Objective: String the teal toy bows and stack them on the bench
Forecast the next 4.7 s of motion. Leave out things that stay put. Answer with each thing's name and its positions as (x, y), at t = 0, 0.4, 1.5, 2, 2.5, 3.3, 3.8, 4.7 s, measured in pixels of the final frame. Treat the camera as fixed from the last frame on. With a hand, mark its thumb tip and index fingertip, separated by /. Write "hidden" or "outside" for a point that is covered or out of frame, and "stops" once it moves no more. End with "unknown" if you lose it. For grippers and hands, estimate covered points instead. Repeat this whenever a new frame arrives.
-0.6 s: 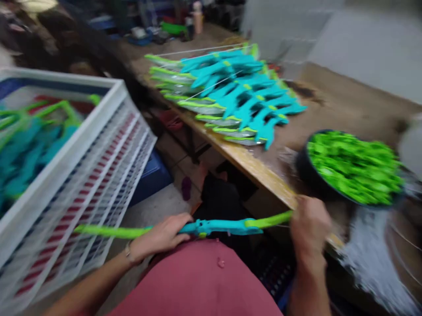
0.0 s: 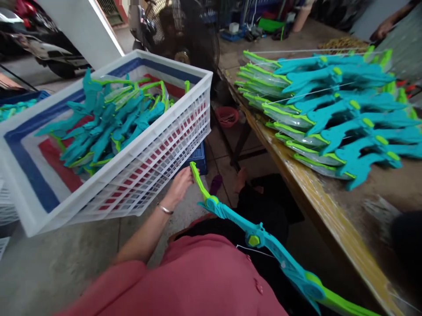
teal and green toy bow: (256, 237) (278, 254) (212, 202) (212, 202) (219, 195) (278, 290) (263, 271) (267, 268)
white bowstring: (336, 267) (331, 239) (219, 198) (219, 198) (220, 190) (257, 212) (253, 213) (251, 186)
left hand: (190, 166)/(192, 168) (202, 165)/(208, 171) (196, 196)/(215, 204) (199, 195)/(215, 203) (213, 183)/(223, 192) (226, 182)/(235, 173) (236, 188)/(234, 195) (235, 185)/(233, 192)

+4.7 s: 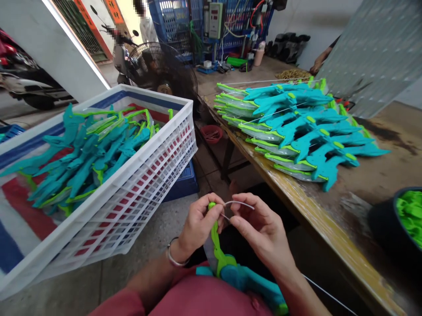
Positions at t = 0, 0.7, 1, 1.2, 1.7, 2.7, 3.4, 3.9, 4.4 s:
teal and green toy bow: (265, 291) (263, 284) (263, 280) (263, 280) (264, 282) (263, 285) (265, 285) (252, 276) (252, 278)
white bowstring: (237, 204) (220, 217) (227, 209) (229, 211) (231, 212) (227, 214) (228, 220) (226, 213) (226, 214)
left hand: (224, 204)/(223, 211) (225, 205)/(224, 209) (223, 205)/(224, 210) (226, 207)/(226, 211) (235, 211)/(228, 211) (226, 205)/(225, 212) (227, 207)/(225, 213) (227, 204)/(222, 213) (226, 203)/(221, 214)
right hand: (232, 214)/(233, 202) (224, 217)/(215, 216) (228, 208)/(228, 210) (230, 208)/(232, 208) (229, 209)/(234, 214) (229, 211)/(229, 215) (233, 208)/(231, 214) (228, 214)/(223, 214) (234, 213)/(229, 215)

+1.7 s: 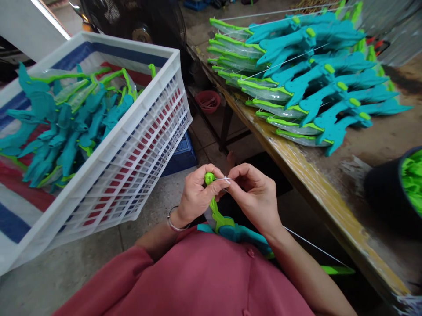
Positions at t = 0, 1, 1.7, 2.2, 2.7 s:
teal and green toy bow: (257, 243) (256, 245) (258, 245) (246, 238) (245, 239)
white bowstring: (226, 181) (222, 184) (223, 190) (221, 182) (221, 183)
left hand: (230, 180)/(222, 181) (221, 175)/(220, 181) (222, 176)/(220, 182) (222, 174)/(218, 183) (221, 172)/(216, 184)
right hand: (223, 178)/(229, 183) (224, 181)/(223, 185) (228, 177)/(225, 183) (223, 183)/(218, 184) (229, 182)/(224, 184)

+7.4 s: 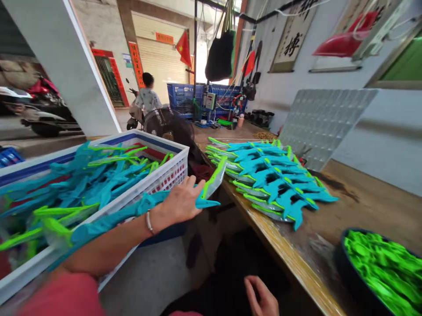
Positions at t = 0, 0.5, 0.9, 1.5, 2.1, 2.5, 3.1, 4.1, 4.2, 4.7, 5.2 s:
teal and green toy bow: (142, 207) (128, 232) (173, 257) (253, 292) (237, 263) (261, 248) (263, 243) (267, 256) (266, 257) (253, 245) (231, 227)
small green plastic cap: hidden hidden hidden hidden outside outside (316, 273) (273, 265) (272, 266) (253, 250) hidden
left hand: (203, 204)/(204, 186) (186, 254)/(197, 230) (231, 277)/(240, 262) (244, 286)/(249, 261) (238, 269)/(232, 273) (264, 254)/(260, 257) (267, 252)/(263, 253) (271, 265)/(265, 266) (270, 267)/(264, 266) (253, 247)/(250, 242) unknown

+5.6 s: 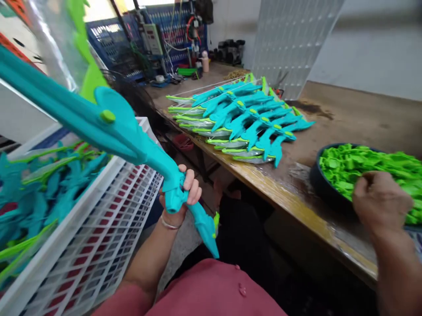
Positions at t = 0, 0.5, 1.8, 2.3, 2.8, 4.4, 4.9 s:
teal and green toy bow: (175, 189) (170, 234) (175, 230) (181, 230) (191, 224) hidden hidden
small green plastic cap: (313, 196) (199, 230) (178, 225) (189, 223) (199, 217) (169, 213) (168, 209)
left hand: (174, 176)/(185, 168) (166, 207)/(175, 214) (171, 210)/(178, 215) (171, 219)/(181, 212) (181, 230)/(190, 208) unknown
right hand: (352, 171)/(350, 181) (204, 229)/(199, 228) (167, 282)/(176, 235) (173, 251)/(189, 224) (188, 245)/(198, 219) (181, 231)/(170, 221) (171, 222)/(163, 214)

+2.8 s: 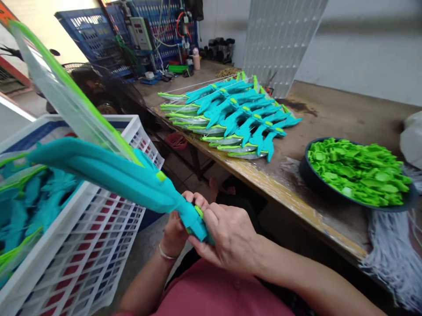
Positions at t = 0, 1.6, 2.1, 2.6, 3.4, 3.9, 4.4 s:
teal and green toy bow: (191, 219) hidden hidden (171, 198) (214, 195) (260, 214) (244, 219)
small green plastic cap: hidden hidden hidden hidden (213, 203) (263, 218) (246, 221)
small green plastic cap: (199, 212) (172, 206) (170, 204) (180, 193) hidden hidden hidden
right hand: (190, 239)/(198, 214) (185, 223)/(174, 214) (174, 216)/(165, 209) (155, 252)/(180, 198) (219, 215)/(235, 217) (272, 230)/(261, 232) (376, 253)/(373, 256)

